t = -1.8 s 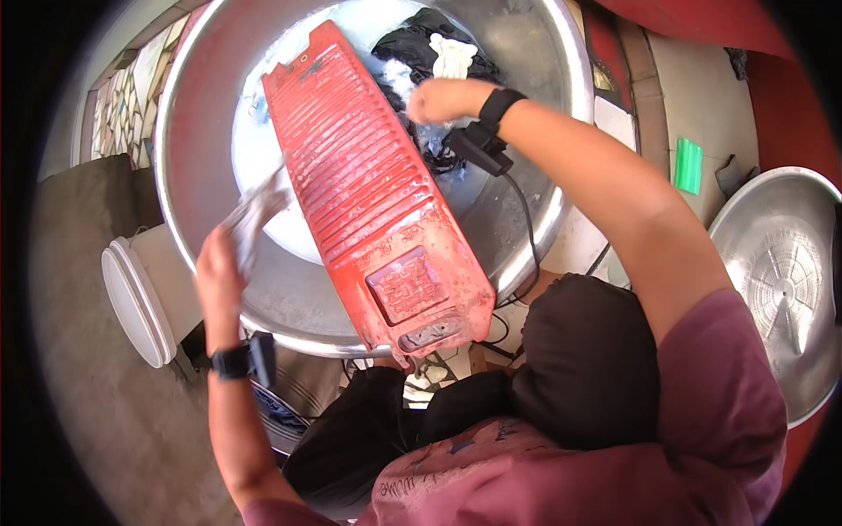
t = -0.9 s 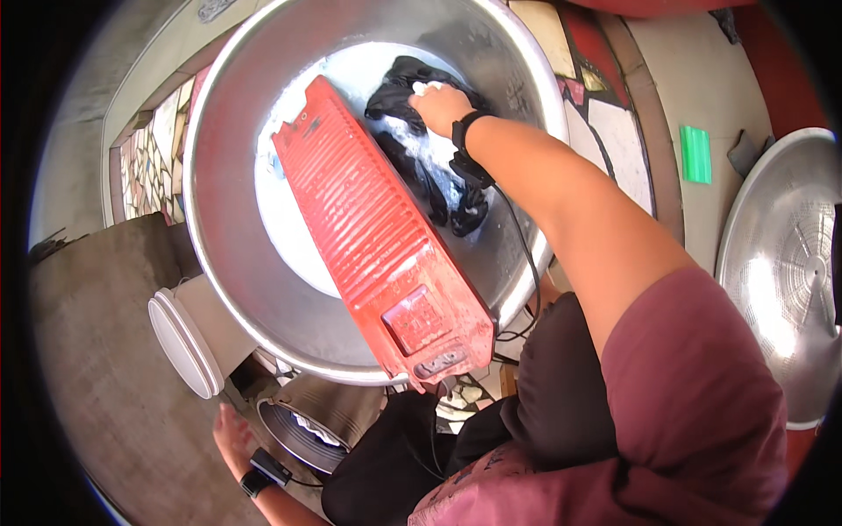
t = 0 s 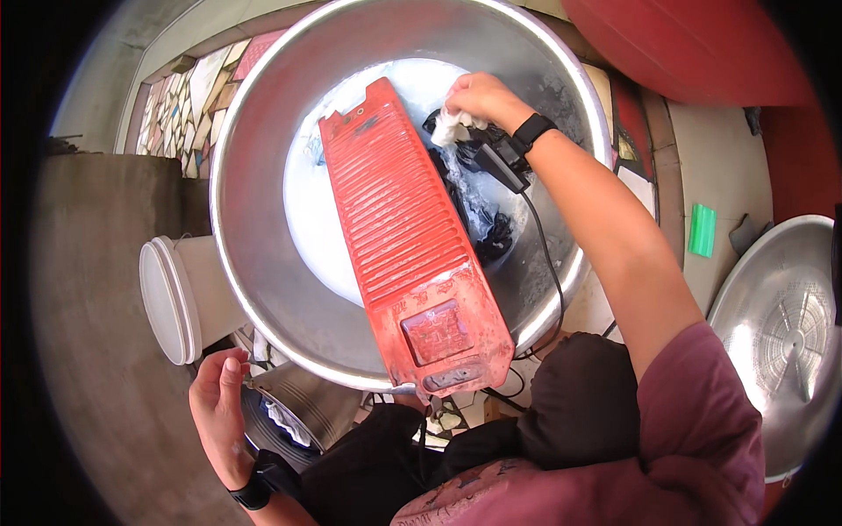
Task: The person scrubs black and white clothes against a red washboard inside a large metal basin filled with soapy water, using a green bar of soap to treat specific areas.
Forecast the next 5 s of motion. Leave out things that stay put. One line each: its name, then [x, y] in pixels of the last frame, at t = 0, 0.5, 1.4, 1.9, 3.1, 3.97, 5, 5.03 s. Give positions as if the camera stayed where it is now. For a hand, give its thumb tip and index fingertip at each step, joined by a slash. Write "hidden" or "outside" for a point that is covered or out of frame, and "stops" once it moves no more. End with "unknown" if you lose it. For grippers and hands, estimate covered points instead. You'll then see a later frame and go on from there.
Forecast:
small white cloth: [453, 126] [298, 284] hidden hidden hidden hidden hidden hidden
wet black garment: [471, 147] [471, 147] [483, 164] [389, 27] [257, 295] [234, 315] [240, 355] [240, 360]
left hand: [230, 353]/[241, 354] [234, 350]/[244, 351] [274, 353]/[277, 343] [254, 321]/[257, 313] [260, 257]/[257, 232] [208, 285]/[226, 247] [213, 283]/[215, 243] [210, 284]/[217, 244]
right hand: [449, 106]/[451, 102] [318, 226]/[320, 218] [486, 134]/[485, 129] unknown

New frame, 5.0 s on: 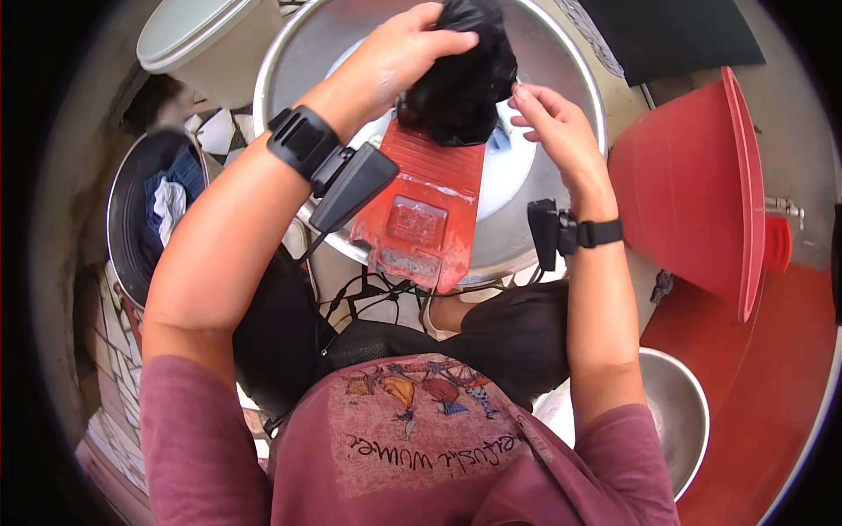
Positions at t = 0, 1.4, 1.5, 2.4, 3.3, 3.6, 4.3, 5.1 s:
wet black garment: [460, 79] [446, 149] [435, 155] [443, 144] [435, 93] [399, 70] [421, 59] [450, 84]
left hand: [479, 35]/[482, 29] [409, 138]/[396, 130] [388, 165]/[380, 153] [365, 208]/[360, 181] [423, 41]/[434, 36] outside outside outside
right hand: [511, 102]/[521, 88] [476, 220]/[473, 181] [472, 230]/[464, 192] [523, 116]/[512, 112] [517, 92]/[497, 93] [422, 154]/[429, 119] [575, 59]/[560, 54] [559, 103]/[550, 107]

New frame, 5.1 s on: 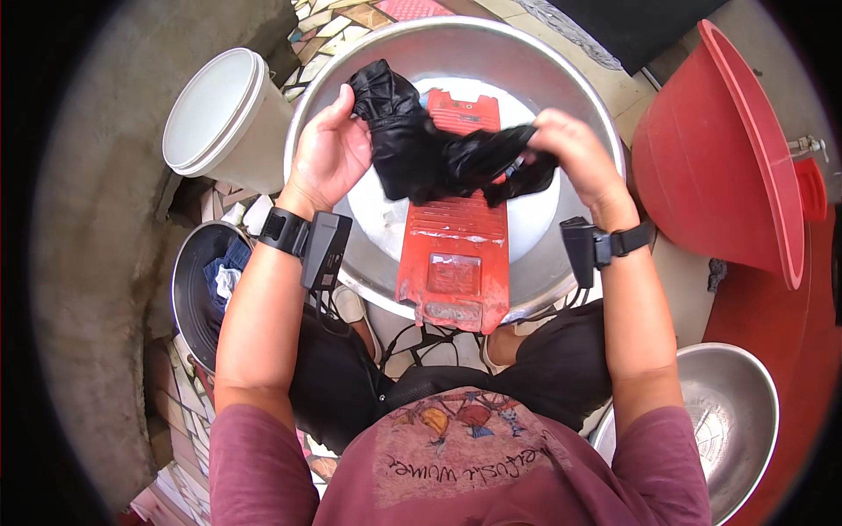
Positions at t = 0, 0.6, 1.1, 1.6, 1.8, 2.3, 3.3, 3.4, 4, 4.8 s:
wet black garment: [434, 151] [443, 201] [451, 237] [423, 213] [416, 203] [460, 185] [419, 175] [418, 173] [443, 144] [465, 150]
left hand: [344, 79]/[389, 78] [456, 288]/[470, 274] [475, 182]/[479, 176] [433, 153]/[444, 160] [409, 129]/[430, 143] [440, 180]/[427, 114] [385, 103]/[404, 99] [382, 100]/[401, 97] [367, 99]/[353, 83] [390, 94]/[377, 91]
right hand: [539, 134]/[532, 139] [453, 215]/[454, 209] [486, 167]/[474, 155] [459, 199]/[465, 169] [465, 182]/[467, 159] [514, 115]/[485, 112] [461, 181]/[465, 143] [467, 177]/[464, 145] [536, 102]/[522, 81] [572, 89]/[536, 79]

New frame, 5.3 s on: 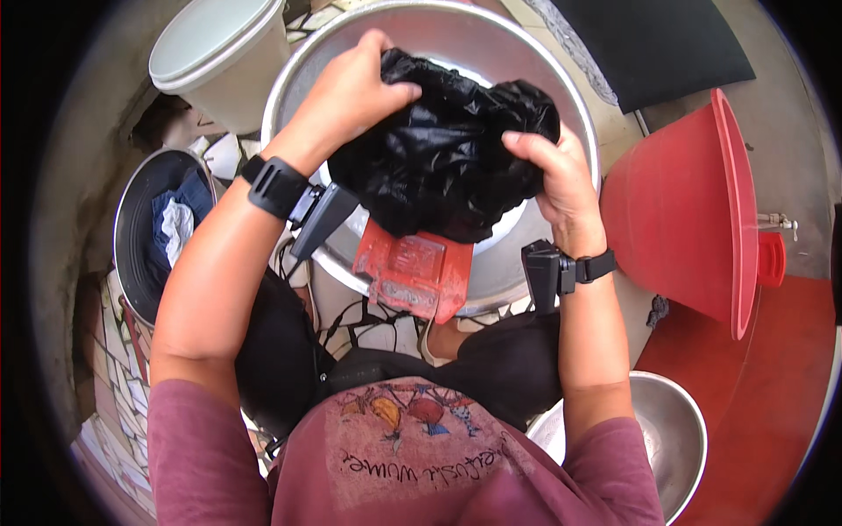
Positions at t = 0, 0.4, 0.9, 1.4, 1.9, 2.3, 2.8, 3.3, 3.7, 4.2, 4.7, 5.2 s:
wet black garment: [441, 151] [427, 127] [457, 127] [513, 124] [529, 131] [559, 151] [536, 120] [538, 159] [479, 137] [430, 139] [471, 137] [474, 138]
left hand: [414, 78]/[388, 49] [383, 26]/[389, 4] [406, 73]/[384, 33] [480, 182]/[461, 138] [484, 199]/[454, 170] [514, 125]/[521, 122] [474, 4]/[490, 2] [534, 176]/[518, 157] [476, 89]/[483, 79] [471, 93]/[482, 81] [470, 111]/[464, 95] [479, 130]/[495, 113]
right hand: [514, 130]/[505, 99] [500, 144]/[511, 114] [579, 87]/[540, 59] [647, 93]/[620, 57] [674, 110]/[659, 80] [623, 156]/[643, 138] [634, 140]/[626, 123] [601, 114]/[586, 105] [540, 132]/[546, 118] [425, 142]/[410, 133] [494, 96]/[468, 90] [475, 136]/[460, 124]

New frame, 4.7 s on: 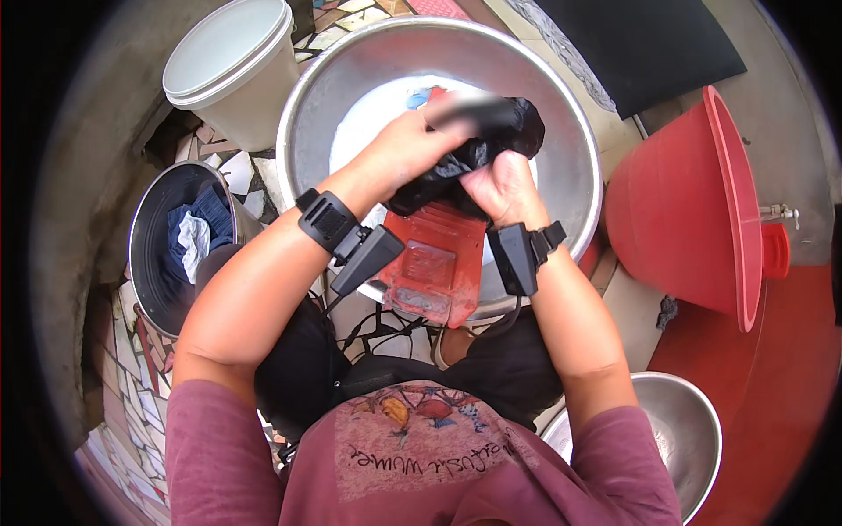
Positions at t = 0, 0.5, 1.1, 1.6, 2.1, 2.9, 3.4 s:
wet black garment: [474, 147] [477, 149] [468, 162] [425, 161] [459, 160] [483, 187] [479, 163]
left hand: [472, 122]/[466, 109] [481, 140]/[495, 124] [442, 163]/[436, 147] [388, 113]/[404, 97] [451, 164]/[447, 122] [491, 171]/[491, 150] [473, 164]/[469, 146]
right hand: [494, 108]/[469, 104] [478, 147]/[463, 137] [445, 133]/[432, 139] [405, 144]/[380, 150] [457, 127]/[451, 112] [466, 158]/[463, 150] [464, 147]/[467, 122]

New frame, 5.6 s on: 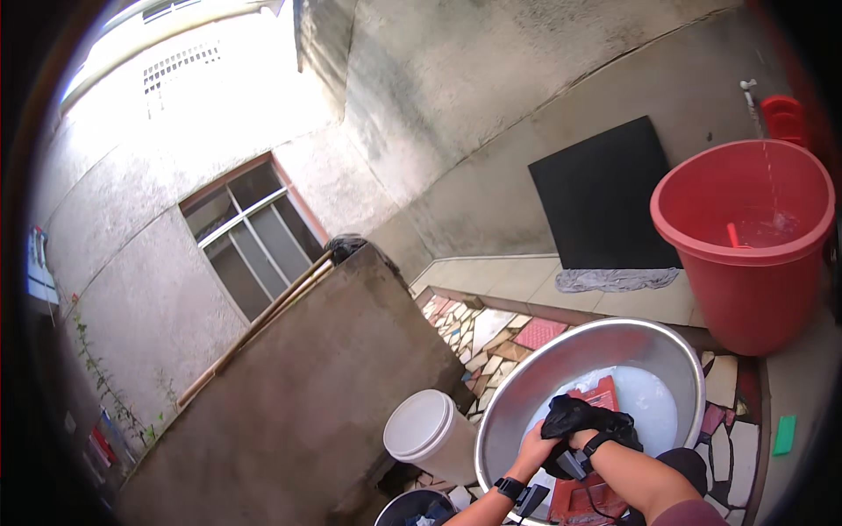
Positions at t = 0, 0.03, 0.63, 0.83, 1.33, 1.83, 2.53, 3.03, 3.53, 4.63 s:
wet black garment: [583, 423] [584, 420] [593, 411] [584, 416] [562, 434] [572, 447] [566, 435] [591, 422] [628, 400] [607, 356]
left hand: [565, 427]/[561, 417] [563, 426]/[559, 416] [572, 411]/[575, 409] [556, 416]/[556, 412] [491, 433]/[495, 434] [492, 425]/[489, 417] [527, 417]/[538, 395] [576, 430]/[572, 413] [589, 397]/[581, 403] [558, 357]/[535, 327]
right hand: [552, 418]/[552, 412] [552, 416]/[553, 410] [562, 404]/[564, 397] [556, 413]/[557, 410] [639, 338]/[634, 336] [665, 326]/[665, 323] [562, 427]/[561, 395] [579, 397]/[567, 384] [627, 353]/[623, 328] [631, 253]/[629, 226]

